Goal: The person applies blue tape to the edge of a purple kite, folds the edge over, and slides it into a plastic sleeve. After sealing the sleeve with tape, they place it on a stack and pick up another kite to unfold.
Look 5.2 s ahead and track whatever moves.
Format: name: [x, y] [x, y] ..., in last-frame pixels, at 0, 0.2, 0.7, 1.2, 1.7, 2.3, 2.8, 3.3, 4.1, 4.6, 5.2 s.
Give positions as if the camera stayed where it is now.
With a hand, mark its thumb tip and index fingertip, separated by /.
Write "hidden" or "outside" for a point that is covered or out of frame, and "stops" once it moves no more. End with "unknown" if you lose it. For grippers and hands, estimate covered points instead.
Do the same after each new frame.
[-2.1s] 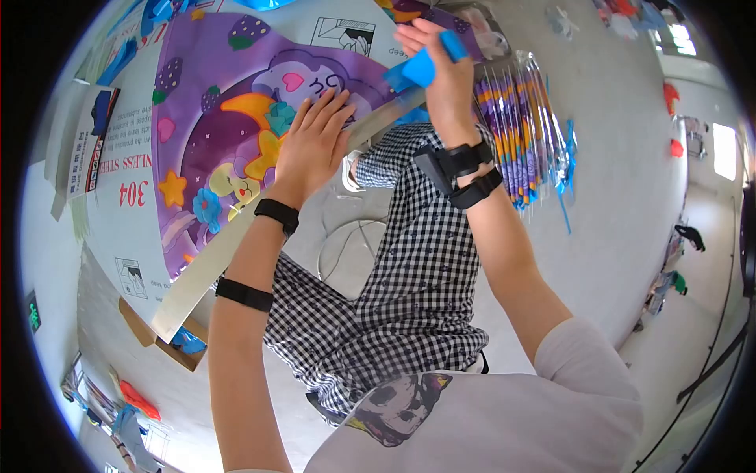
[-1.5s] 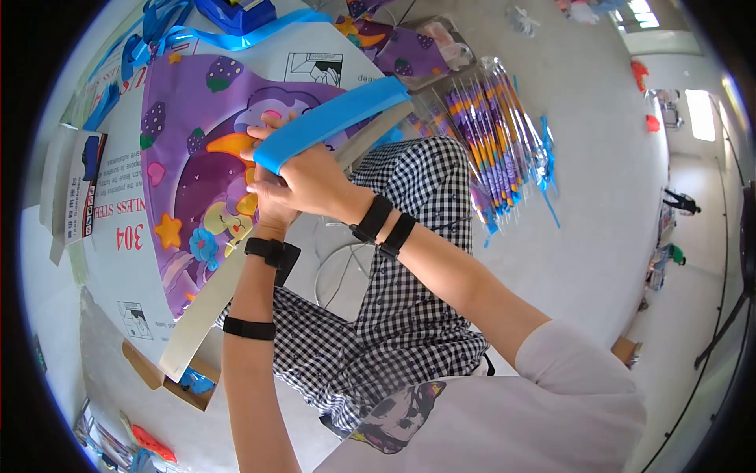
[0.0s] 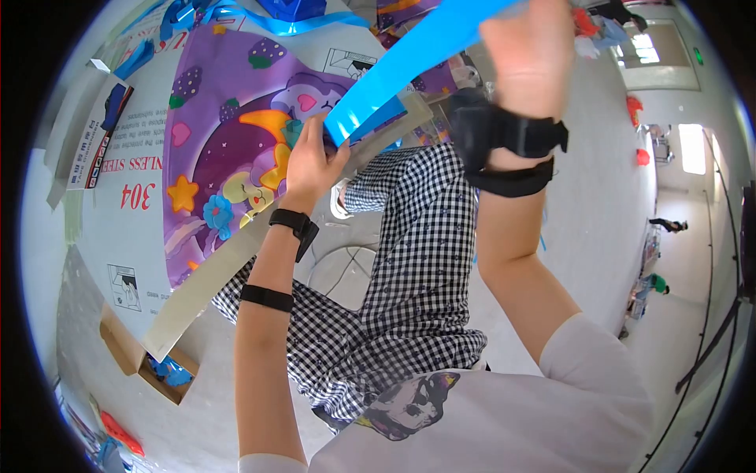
long blue ribbon strip: [396, 65] [269, 21] [297, 101] [291, 124] [299, 172] [281, 164] [279, 139] [266, 172] [250, 211] [263, 207] [241, 207]
left hand: [345, 147]/[332, 120] [352, 148]/[323, 112] [357, 150]/[314, 93] [259, 246]/[230, 209] [224, 227]/[208, 206] [136, 220]/[143, 210] [102, 196]/[113, 168] [117, 302]/[112, 274] [116, 358]/[111, 339] [114, 351]/[107, 338] [104, 346]/[95, 333]
right hand: outside [182, 75]/[198, 92] [175, 148]/[193, 157] [163, 205]/[175, 194] [165, 235]/[168, 214] [382, 133]/[406, 86] [382, 111]/[404, 88] [397, 105]/[401, 94] [398, 103]/[398, 91] [403, 110]/[400, 86] [346, 158]/[349, 109]

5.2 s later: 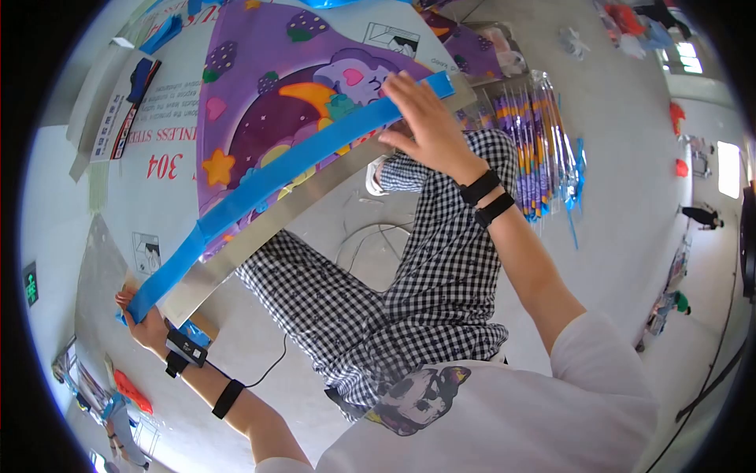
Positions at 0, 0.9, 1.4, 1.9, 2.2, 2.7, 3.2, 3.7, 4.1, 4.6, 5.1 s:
purple cartoon kite: [286, 99] [286, 99] [286, 99] [286, 99] [286, 99] [286, 99] [286, 99] [286, 99] [286, 99] [292, 89] [286, 77]
long blue ribbon strip: [269, 180] [327, 135] [367, 116] [369, 112] [378, 111] [379, 114] [379, 113] [348, 121] [359, 120] [355, 117] [364, 109]
left hand: [122, 311]/[114, 298] [417, 101]/[406, 50] [294, 175]/[266, 118] [262, 188]/[260, 147] [259, 191]/[259, 147] [277, 194]/[279, 146] [372, 169]/[359, 122] [372, 169]/[355, 127] [349, 154]/[358, 121] [353, 140]/[344, 123] [340, 145]/[338, 127]
right hand: [382, 136]/[387, 85] [452, 50]/[420, 40] [466, 37]/[442, 28] [480, 44]/[460, 36] [473, 46]/[459, 44] [472, 53]/[461, 51] [480, 55]/[479, 42] [393, 124]/[380, 86] [393, 134]/[374, 92] [411, 127]/[396, 107] [402, 120]/[401, 110]

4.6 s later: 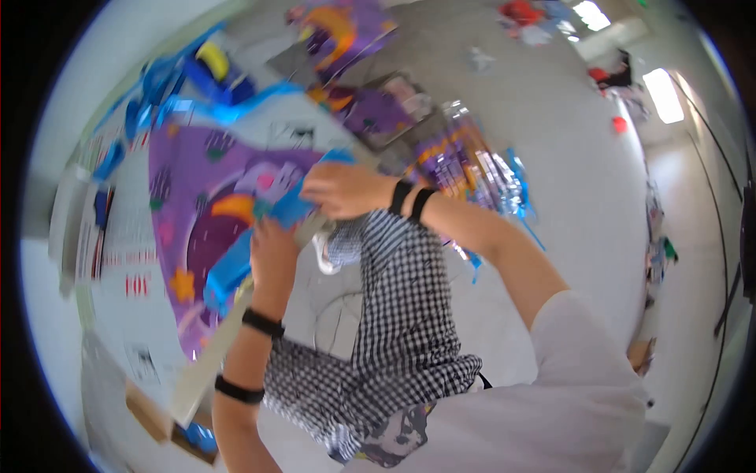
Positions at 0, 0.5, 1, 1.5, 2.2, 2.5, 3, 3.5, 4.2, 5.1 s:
purple cartoon kite: [222, 205] [213, 194] [234, 220] [234, 219] [232, 212] [235, 211] [236, 217] [227, 213] [227, 215] [235, 225]
long blue ribbon strip: [278, 215] [279, 205] [279, 238] [298, 211] [329, 171] [342, 154] [344, 157] [345, 154] hidden hidden
left hand: [283, 235]/[272, 222] [274, 241]/[269, 226] [256, 289]/[249, 270] [237, 281]/[230, 277] [219, 270]/[210, 275] [222, 270]/[213, 274] [214, 284]/[203, 281] [252, 299]/[228, 270] [258, 298]/[245, 264] unknown
right hand: [325, 210]/[306, 197] [317, 205]/[314, 198] [331, 210]/[316, 208] [311, 195]/[307, 190] [303, 183]/[300, 174] [289, 244]/[276, 209] [290, 246]/[275, 210] [294, 245]/[277, 208] [293, 175]/[294, 133] unknown

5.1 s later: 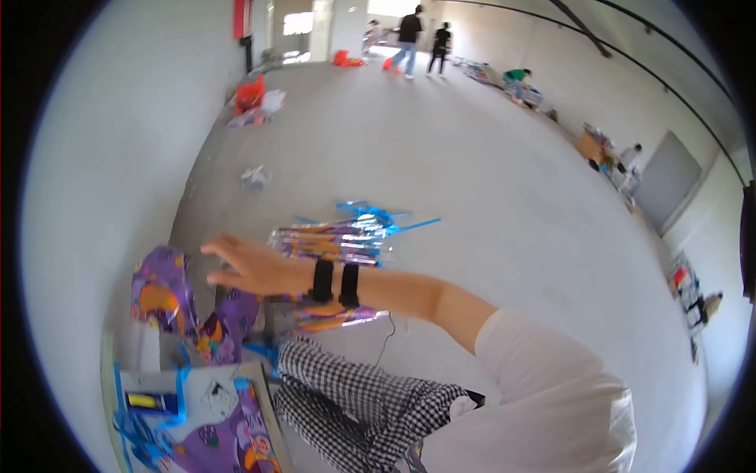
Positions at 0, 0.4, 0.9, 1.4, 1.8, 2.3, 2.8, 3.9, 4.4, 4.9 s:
purple cartoon kite: [244, 460] [246, 458] [257, 464] [250, 462] [244, 469] outside outside [249, 468] outside outside
thin white rod: hidden hidden hidden [105, 402] [110, 368] outside outside [270, 468] outside outside

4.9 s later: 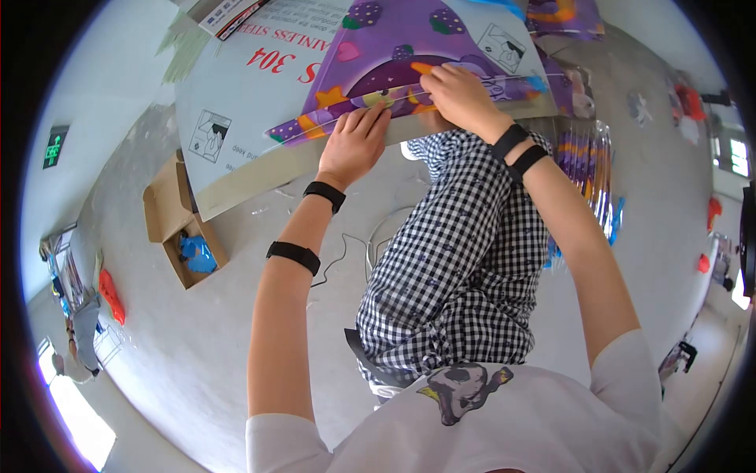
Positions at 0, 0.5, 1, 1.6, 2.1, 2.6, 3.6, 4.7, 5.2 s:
purple cartoon kite: [399, 59] [415, 54] [415, 54] [404, 55] [401, 53] [409, 51] [408, 53] [401, 55] [401, 57]
thin white rod: [402, 97] [413, 98] [412, 99] [407, 99] [403, 100] [415, 88] [415, 97] [406, 100] [407, 100]
right hand: [434, 94]/[426, 83] [431, 95]/[429, 86] [427, 103]/[428, 95] [423, 104]/[419, 90] [425, 99]/[419, 91] outside outside [418, 93]/[442, 86] [424, 94]/[443, 85]

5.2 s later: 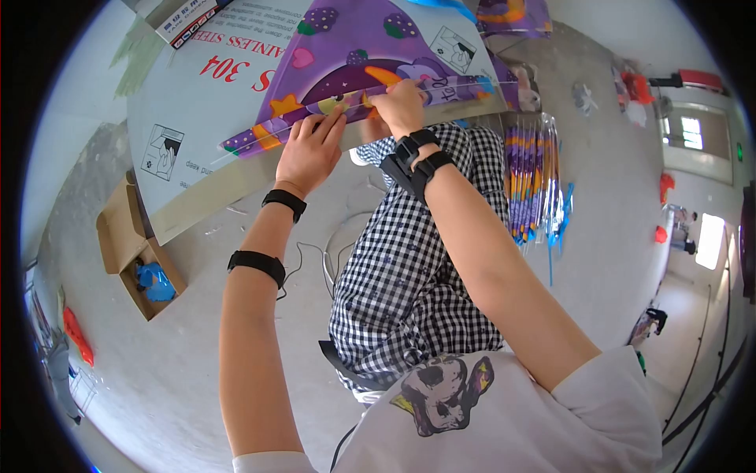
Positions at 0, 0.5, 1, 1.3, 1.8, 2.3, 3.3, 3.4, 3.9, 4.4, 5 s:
purple cartoon kite: [357, 61] [358, 62] [361, 60] [365, 57] [356, 60] [353, 61] [352, 73] [352, 75] [368, 80] [375, 74] [387, 74]
thin white rod: [361, 104] [362, 104] [365, 104] [367, 101] [361, 101] [356, 93] [354, 105] [356, 106] [366, 101] [372, 98] [381, 86]
left hand: [332, 144]/[342, 116] [333, 141]/[343, 116] [336, 136]/[344, 115] [346, 128]/[352, 107] [349, 130]/[353, 103] [348, 133]/[351, 103] [344, 131]/[350, 103] [345, 130]/[351, 103] [345, 126]/[352, 102] [342, 99]/[359, 78] [342, 101]/[358, 81]
right hand: [378, 97]/[396, 88] [368, 106]/[395, 96] [390, 100]/[394, 86] [404, 115]/[395, 95] [352, 23]/[339, 15] [328, 7]/[314, 5] [369, 7]/[358, 2] [388, 30]/[379, 25] [398, 73]/[393, 70] [399, 76]/[396, 69] [440, 38]/[441, 26]

